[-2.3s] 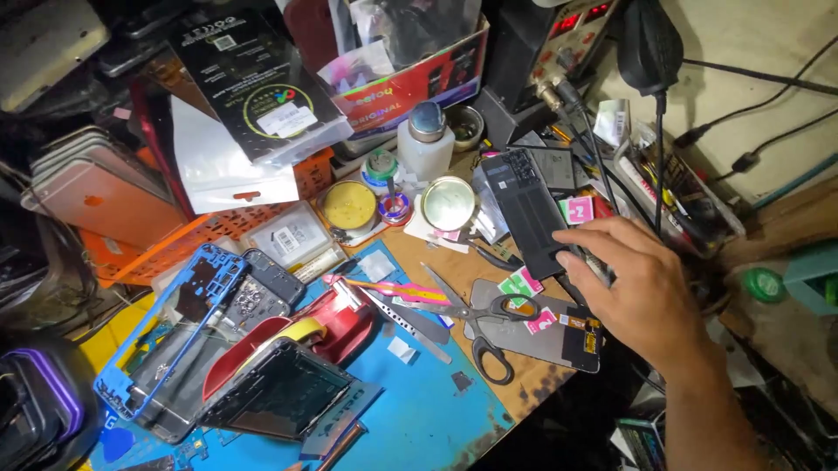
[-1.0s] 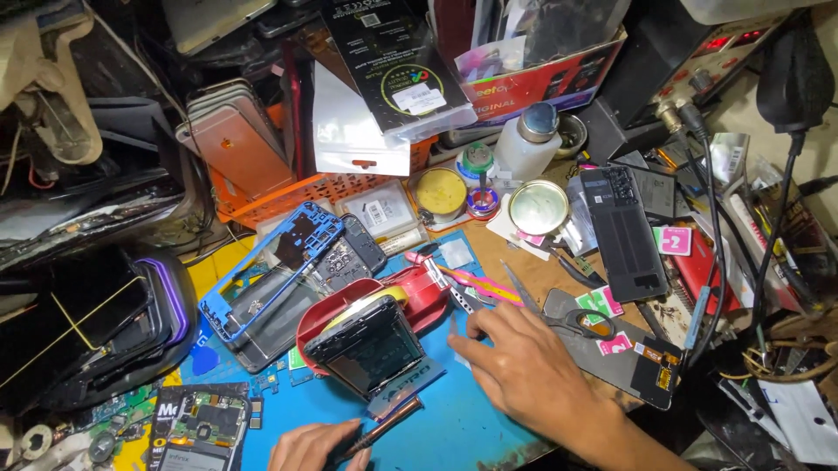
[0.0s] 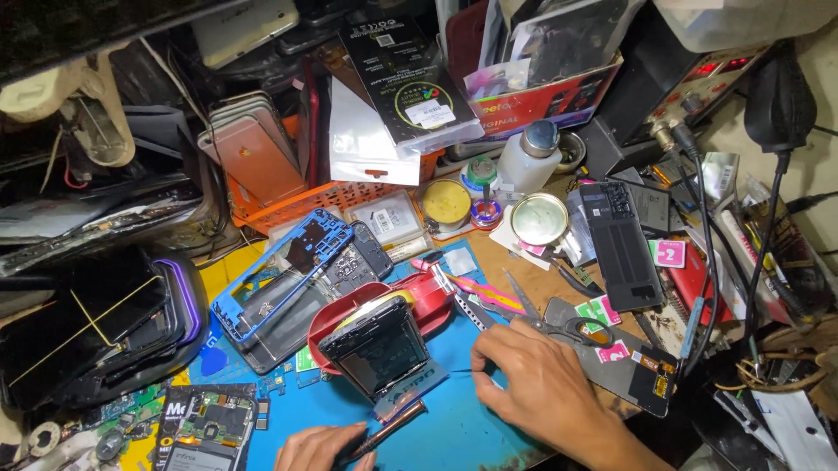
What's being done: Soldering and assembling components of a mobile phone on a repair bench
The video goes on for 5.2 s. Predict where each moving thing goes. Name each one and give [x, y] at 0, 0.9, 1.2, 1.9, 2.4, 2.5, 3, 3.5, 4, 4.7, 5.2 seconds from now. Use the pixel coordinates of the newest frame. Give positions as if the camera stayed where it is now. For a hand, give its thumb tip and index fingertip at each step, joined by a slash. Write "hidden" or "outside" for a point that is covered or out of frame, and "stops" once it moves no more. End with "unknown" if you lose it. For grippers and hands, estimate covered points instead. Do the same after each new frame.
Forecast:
thin metal pick: [467, 372] [447, 206] [446, 208] [446, 211] [461, 208] [458, 205] [451, 214] [493, 253] [408, 394] [400, 382] [403, 380]
right hand: [483, 370]/[485, 368] [464, 200]/[461, 203] [461, 204]/[459, 204] [460, 208]/[458, 207] [475, 211]/[467, 206] [471, 205]/[464, 202] [463, 208]/[457, 209] [493, 269]/[484, 260] [421, 408]/[417, 390] [414, 397]/[409, 379] [417, 396]/[412, 376]

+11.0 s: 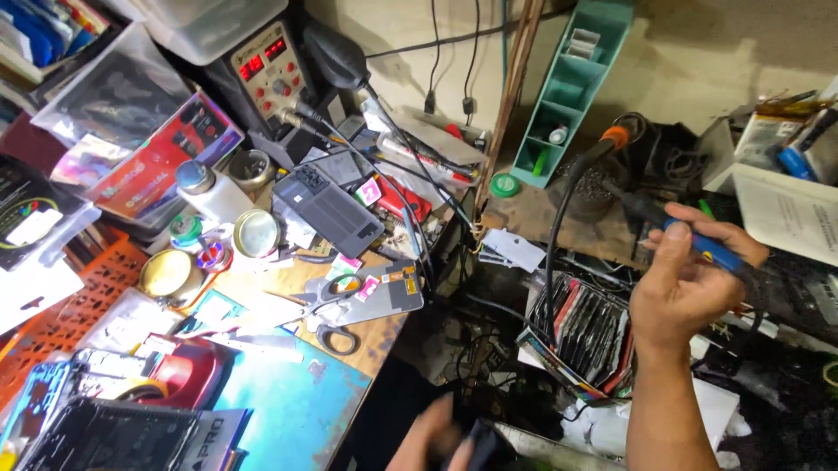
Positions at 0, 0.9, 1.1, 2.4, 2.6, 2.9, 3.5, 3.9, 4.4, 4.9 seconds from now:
blue-handled soldering iron: [674, 230] [701, 237] [684, 241] [523, 344] [470, 339] [427, 338] [431, 302] [436, 269] [440, 284] [437, 284]
black-handled scissors: [310, 307] [310, 307] [310, 307] [310, 307] [310, 307] [310, 307] [310, 307] [310, 307] [294, 303] [246, 302]
pink and yellow utility knife: hidden hidden hidden hidden [242, 321] [242, 321] [242, 321] [242, 321] [242, 321] [212, 314]
small white wipe: hidden hidden hidden hidden hidden [322, 316] [322, 316] [303, 315] [277, 313] [248, 294]
green and pink wipe sachet: [344, 272] [344, 272] [344, 272] [344, 272] [344, 272] [344, 272] [344, 272] [344, 272] [328, 268] [303, 260]
left hand: [476, 418]/[457, 379] [487, 296]/[469, 258] [490, 320]/[455, 283] unknown
right hand: [687, 228]/[711, 232] [711, 234]/[730, 242] [688, 243]/[710, 244] [587, 314]/[556, 307] [498, 324]/[495, 321] [443, 325]/[446, 338] [447, 322]/[433, 299] [445, 276]/[461, 276] [448, 291]/[467, 281] [447, 292]/[463, 282]

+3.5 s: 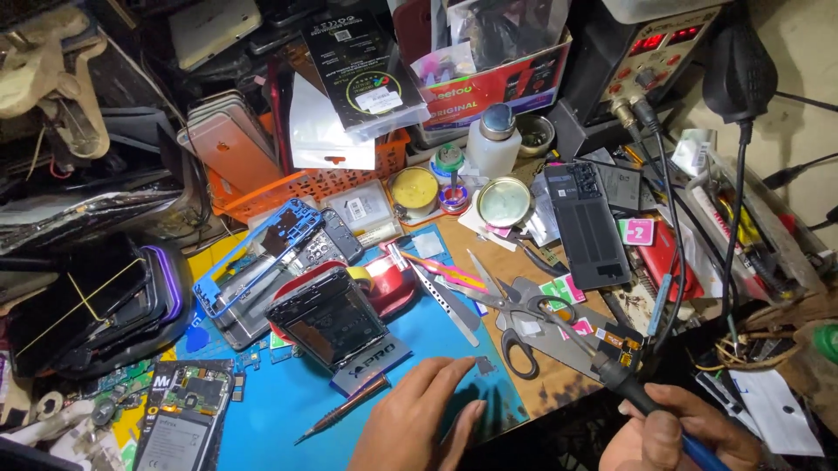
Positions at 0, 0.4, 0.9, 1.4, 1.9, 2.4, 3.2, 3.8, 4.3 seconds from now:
blue-handled soldering iron: [634, 391] [715, 393] [706, 411] [693, 402] [684, 395] [685, 397] [600, 364] [627, 342] [653, 324]
purple and red solder wire spool: [453, 199] [453, 199] [453, 199] [453, 199] [453, 199] [460, 197] [511, 345] [508, 392] [508, 399]
black-handled scissors: [507, 305] [507, 305] [503, 293] [472, 267] [484, 270] [476, 271] stops
pink and yellow utility knife: [454, 275] [454, 275] [454, 275] [441, 255] [412, 256] [422, 256] [437, 256] stops
small white wipe: [528, 326] [511, 312] [490, 293] [479, 260] hidden hidden [489, 260] stops
green and pink wipe sachet: [562, 292] [562, 292] [556, 284] [548, 266] stops
left hand: [485, 401]/[479, 360] [545, 364]/[533, 329] [521, 353]/[534, 303] [508, 313]/[514, 278] [462, 286]/[470, 256] [449, 217]/[451, 204] [527, 348]/[502, 331] [506, 363]/[531, 372] [502, 361]/[529, 382]
right hand: [640, 427]/[638, 390] [735, 416]/[743, 424] [717, 429]/[747, 436] [708, 425]/[729, 425] [704, 423]/[723, 423] [700, 423]/[714, 419] [532, 375]/[546, 361] [560, 359]/[568, 351] [591, 343]/[604, 336]

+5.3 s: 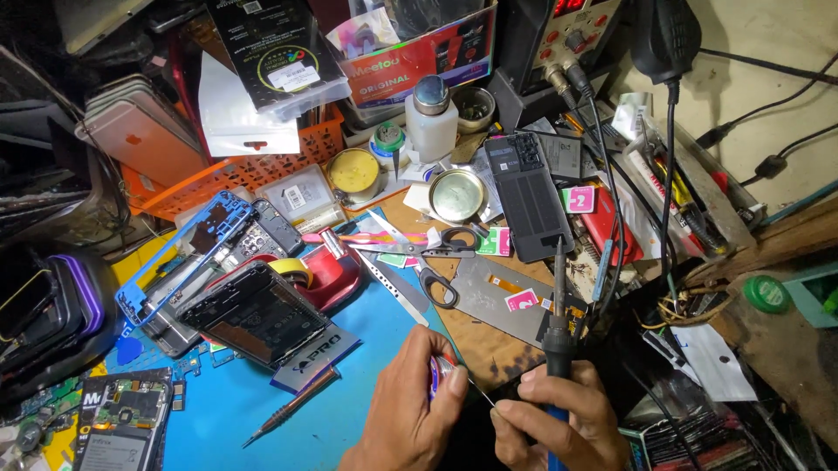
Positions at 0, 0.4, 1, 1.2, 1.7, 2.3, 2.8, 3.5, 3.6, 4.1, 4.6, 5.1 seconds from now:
blue-handled soldering iron: [558, 360] [564, 352] [567, 341] [609, 334] [571, 385] [557, 382] [550, 370] [545, 369] [545, 369] [544, 369] [556, 371] [604, 350]
purple and red solder wire spool: [439, 377] [443, 385] [452, 376] [444, 353] [461, 331] [461, 332] [461, 326] [461, 326] [461, 327] [459, 328] [457, 328] [400, 383]
left hand: [459, 363]/[448, 372] [476, 380]/[459, 374] [483, 386]/[471, 368] [472, 355]/[456, 343] [463, 324]/[449, 315] [462, 323]/[453, 316] [474, 320]/[452, 314] [475, 318]/[452, 315] [475, 318]/[452, 316] [468, 321]/[452, 317] [463, 324]/[448, 319] [437, 366]/[424, 372]
right hand: [494, 413]/[506, 408] [501, 393]/[504, 397] [513, 371]/[519, 369] [545, 369]/[552, 363] [563, 399]/[599, 393] [549, 389]/[570, 384] [547, 373]/[567, 375] [545, 373]/[564, 371] [544, 372]/[562, 370] [544, 373]/[564, 370] [554, 367]/[572, 372] [649, 344]/[625, 350]

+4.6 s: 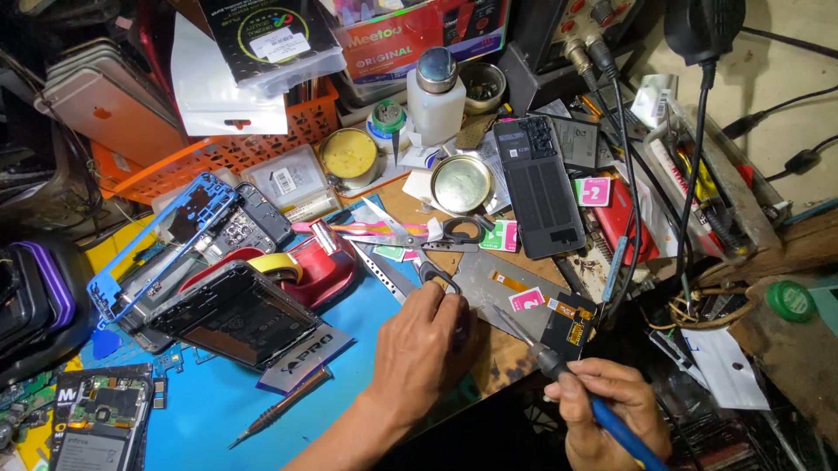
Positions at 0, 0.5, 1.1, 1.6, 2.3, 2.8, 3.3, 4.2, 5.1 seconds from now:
blue-handled soldering iron: [566, 377] [615, 354] [580, 378] [400, 403] [389, 382] [405, 379] [410, 379] [425, 377] [409, 379]
purple and red solder wire spool: [461, 330] [401, 396] [265, 453] [209, 433] [210, 428] [213, 427] [215, 425] [213, 425] [221, 422]
left hand: [467, 324]/[451, 318] [440, 374]/[425, 381] [302, 413]/[292, 424] [248, 396]/[232, 396] [243, 388]/[229, 390] [245, 387]/[230, 388] [249, 386]/[232, 388] [247, 387]/[229, 387] [254, 386]/[239, 386]
right hand: [563, 373]/[583, 379] [666, 350]/[638, 355] [604, 377]/[607, 369] [416, 402]/[434, 404] [400, 383]/[409, 373] [418, 383]/[427, 369] [422, 393]/[428, 361] [455, 408]/[446, 376] [424, 416]/[418, 387]

